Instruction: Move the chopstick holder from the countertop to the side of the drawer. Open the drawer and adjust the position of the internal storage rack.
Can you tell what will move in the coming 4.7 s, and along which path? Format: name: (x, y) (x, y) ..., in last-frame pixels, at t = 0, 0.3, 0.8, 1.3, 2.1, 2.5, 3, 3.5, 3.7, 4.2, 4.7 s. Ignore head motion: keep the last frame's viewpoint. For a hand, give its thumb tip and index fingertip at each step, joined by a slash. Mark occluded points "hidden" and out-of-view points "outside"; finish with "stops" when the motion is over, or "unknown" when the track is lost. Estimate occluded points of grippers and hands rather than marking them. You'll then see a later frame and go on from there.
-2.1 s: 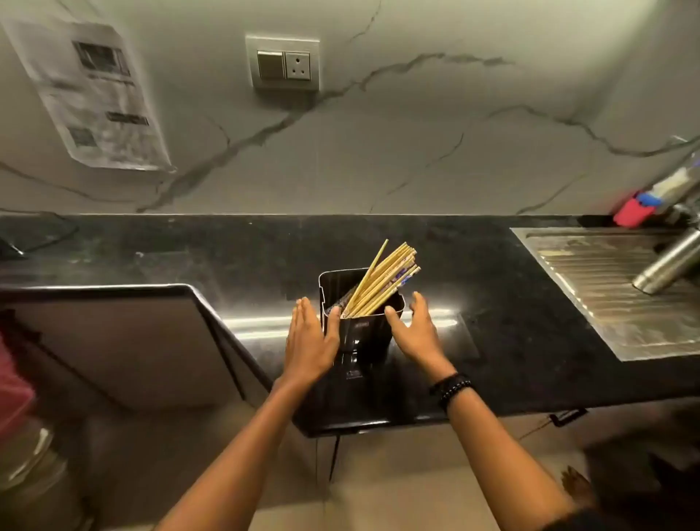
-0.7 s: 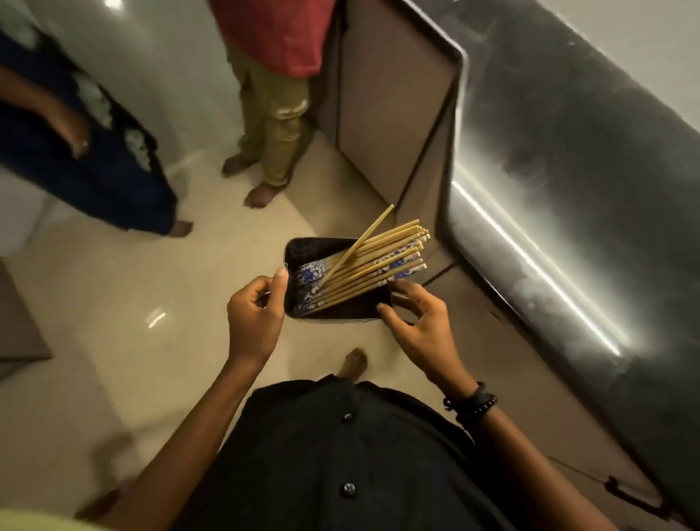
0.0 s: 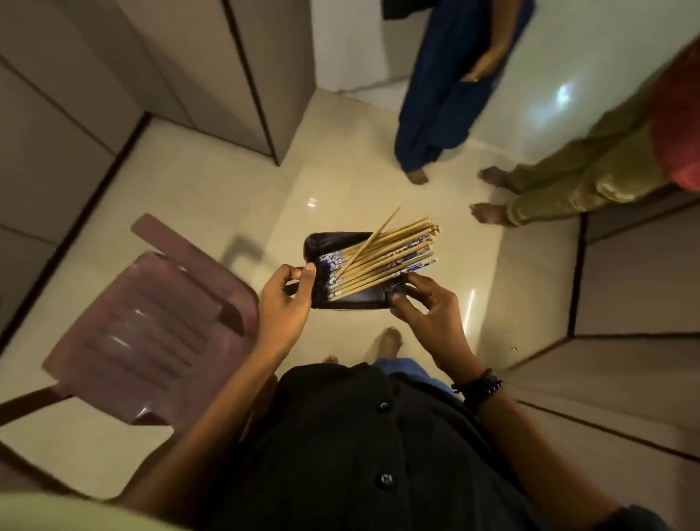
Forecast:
black chopstick holder: (352, 272) (305, 238) (253, 178) (145, 137) outside outside outside outside stops
left hand: (309, 266)/(313, 283) (251, 242)/(262, 259) (209, 192)/(225, 197) (102, 152)/(119, 150) outside outside outside outside outside outside outside
right hand: (397, 296)/(395, 276) (346, 245)/(340, 225) (289, 152)/(277, 141) (161, 96)/(133, 80) outside outside outside outside outside outside outside

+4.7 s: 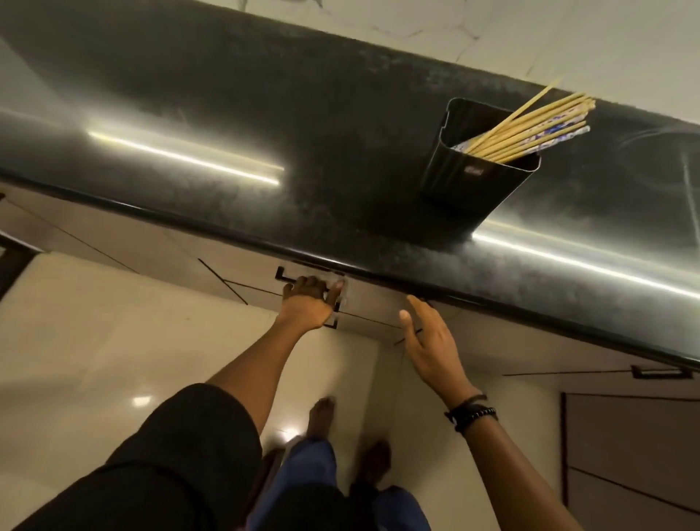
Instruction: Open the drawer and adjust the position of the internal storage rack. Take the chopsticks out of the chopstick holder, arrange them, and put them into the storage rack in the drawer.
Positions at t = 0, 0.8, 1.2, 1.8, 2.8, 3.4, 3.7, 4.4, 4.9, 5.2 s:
kitchen drawer with white interior: (308, 282) (319, 244) stops
white plastic storage rack: hidden (332, 279) (324, 279) (322, 291) (317, 298) stops
bunch of blue-patterned wooden chopsticks: hidden hidden hidden hidden hidden hidden (523, 137) (523, 132) (507, 123) (509, 123)
left hand: (338, 286)/(324, 290) (300, 316)/(282, 346) (320, 292)/(302, 307) (314, 302)/(298, 272) (307, 293)/(305, 259) (343, 252)/(321, 249) (344, 253)/(320, 249) (344, 253)/(324, 251) (344, 253)/(326, 249) (343, 252)/(320, 252)
right hand: (404, 317)/(410, 296) (376, 349)/(382, 332) (355, 307)/(370, 279) (355, 319)/(361, 306) (388, 292)/(404, 277) (521, 153)/(542, 151) (517, 130)/(544, 113) (512, 124)/(524, 120) (493, 126)/(525, 103) (498, 118)/(511, 104)

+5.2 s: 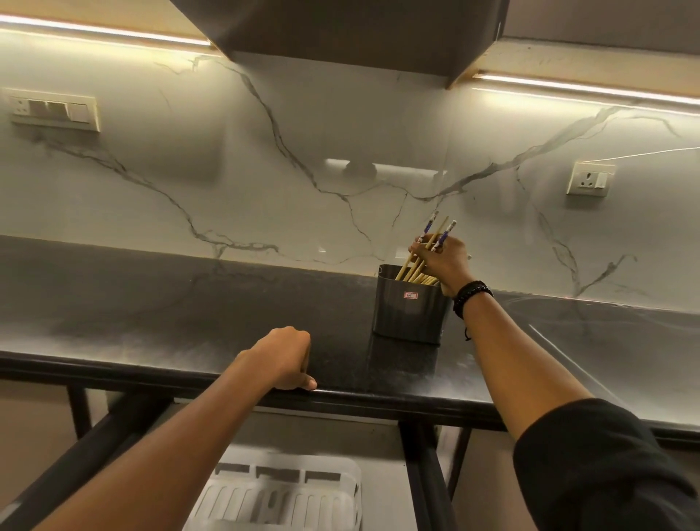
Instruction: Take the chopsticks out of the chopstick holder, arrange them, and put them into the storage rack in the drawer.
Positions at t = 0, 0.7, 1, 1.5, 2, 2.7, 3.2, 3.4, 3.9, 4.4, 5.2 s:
bunch of blue-patterned wooden chopsticks: (422, 252) (397, 302) (340, 399) (324, 458) (349, 404) (325, 409) (324, 446) (338, 445) (330, 473) (359, 436) (353, 429)
left hand: (314, 383)/(291, 376) (304, 345)/(304, 334) (313, 362)/(313, 340) (291, 368)/(302, 369) (293, 365)/(293, 371) (240, 337)/(252, 350) (301, 367)/(304, 377) (301, 371)/(325, 366) (324, 391)/(354, 384) (352, 427)/(358, 408) (338, 449)/(342, 473)
right hand: (414, 248)/(419, 243) (418, 286)/(420, 282) (348, 371)/(346, 361) (351, 412)/(348, 395) (410, 388)/(403, 382) (408, 384)/(391, 397) (328, 406)/(314, 431) (350, 390)/(329, 416) (311, 432)/(301, 459) (368, 393)/(347, 407) (382, 384)/(360, 382)

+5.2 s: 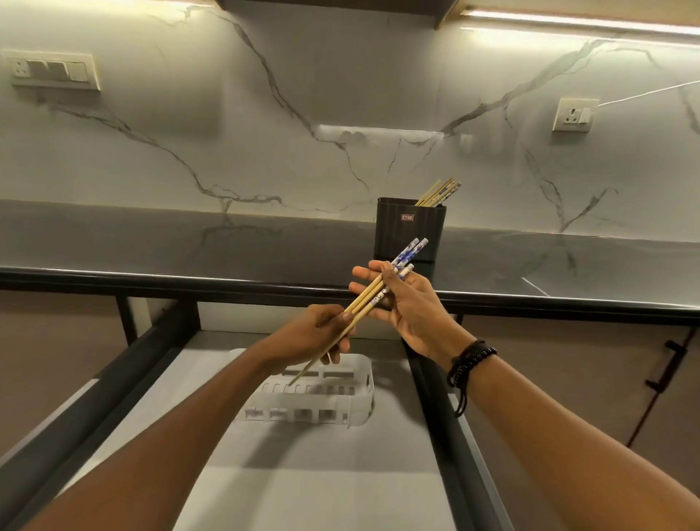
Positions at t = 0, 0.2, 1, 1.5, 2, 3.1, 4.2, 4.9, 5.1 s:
bunch of blue-patterned wooden chopsticks: (363, 301) (364, 303) (319, 282) (309, 270) (304, 270) (301, 277) (297, 286) (311, 356) (297, 364)
left hand: (352, 316)/(356, 334) (342, 320)/(346, 338) (309, 268)/(325, 266) (302, 257)/(317, 256) (296, 256)/(311, 253) (299, 263)/(311, 265) (296, 272)/(306, 274) (236, 307)/(231, 315) (245, 319)/(244, 326)
right hand: (385, 264)/(367, 266) (395, 261)/(379, 261) (386, 263)/(361, 264) (398, 253)/(360, 252) (393, 256)/(356, 260) (365, 283)/(360, 275) (355, 294)/(347, 286) (353, 349)/(349, 347) (337, 363)/(332, 362)

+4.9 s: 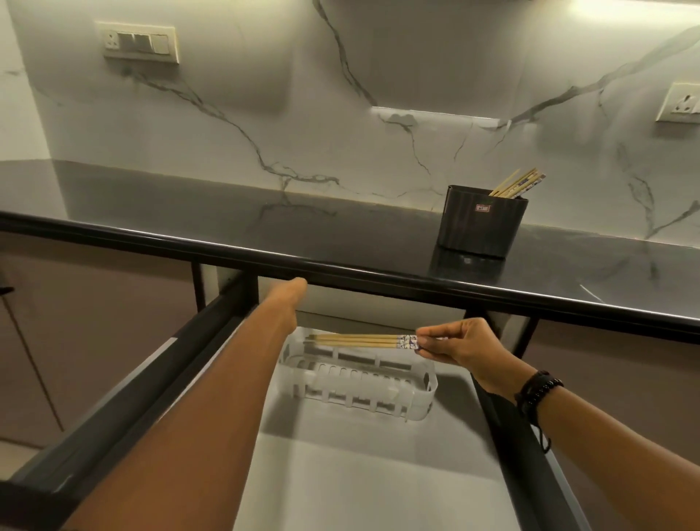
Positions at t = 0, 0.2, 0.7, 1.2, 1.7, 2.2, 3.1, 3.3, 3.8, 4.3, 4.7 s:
bunch of blue-patterned wooden chopsticks: (372, 342) (355, 348) (357, 362) (359, 370) stops
bunch of blue-patterned wooden chopsticks: hidden hidden hidden hidden hidden (513, 185) (508, 181) (497, 174) (492, 170) (518, 148) (551, 140)
left hand: (305, 284)/(297, 291) (313, 297)/(309, 304) (324, 303)/(313, 312) (364, 270)/(360, 284) (366, 273)/(367, 258) (364, 272)/(367, 258) (358, 280)/(363, 268) (358, 280)/(361, 268) (358, 278)/(361, 265) (361, 275)/(362, 262) (366, 275)/(367, 257)
right hand: (422, 342)/(417, 338) (401, 353)/(396, 351) (397, 363)/(391, 361) (408, 338)/(405, 336) (498, 205)/(505, 197) (513, 188)/(516, 189) (502, 175)/(511, 172) (494, 162)/(501, 162) (491, 162)/(490, 161) (528, 128)/(529, 123) (581, 124)/(583, 121)

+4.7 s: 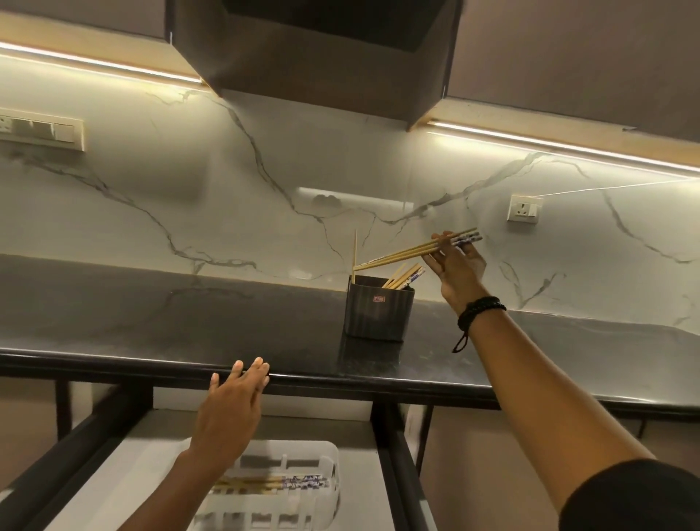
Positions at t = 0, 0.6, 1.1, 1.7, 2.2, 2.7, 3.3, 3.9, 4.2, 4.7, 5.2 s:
bunch of blue-patterned wooden chopsticks: (419, 251) (351, 342) (337, 374) (346, 378) (325, 410) (314, 403) (306, 365) (278, 357) (271, 358) (268, 357) (260, 358)
left hand: (263, 381)/(266, 359) (260, 356)/(274, 362) (258, 362)/(256, 358) (229, 352)/(219, 341) (258, 343)/(256, 335) (289, 348)/(291, 343) (285, 362)/(298, 357) (255, 354)/(265, 350) (258, 351)/(268, 349) (255, 349)/(266, 345) (250, 348)/(259, 345)
right hand: (437, 240)/(439, 237) (387, 337)/(382, 329) (373, 359)/(367, 353) (387, 363)/(384, 358) (317, 386)/(314, 379) (315, 377)/(314, 369) (342, 359)/(333, 350) (376, 341)/(353, 336) (358, 352)/(347, 346) (352, 354)/(337, 350) (343, 366)/(332, 359)

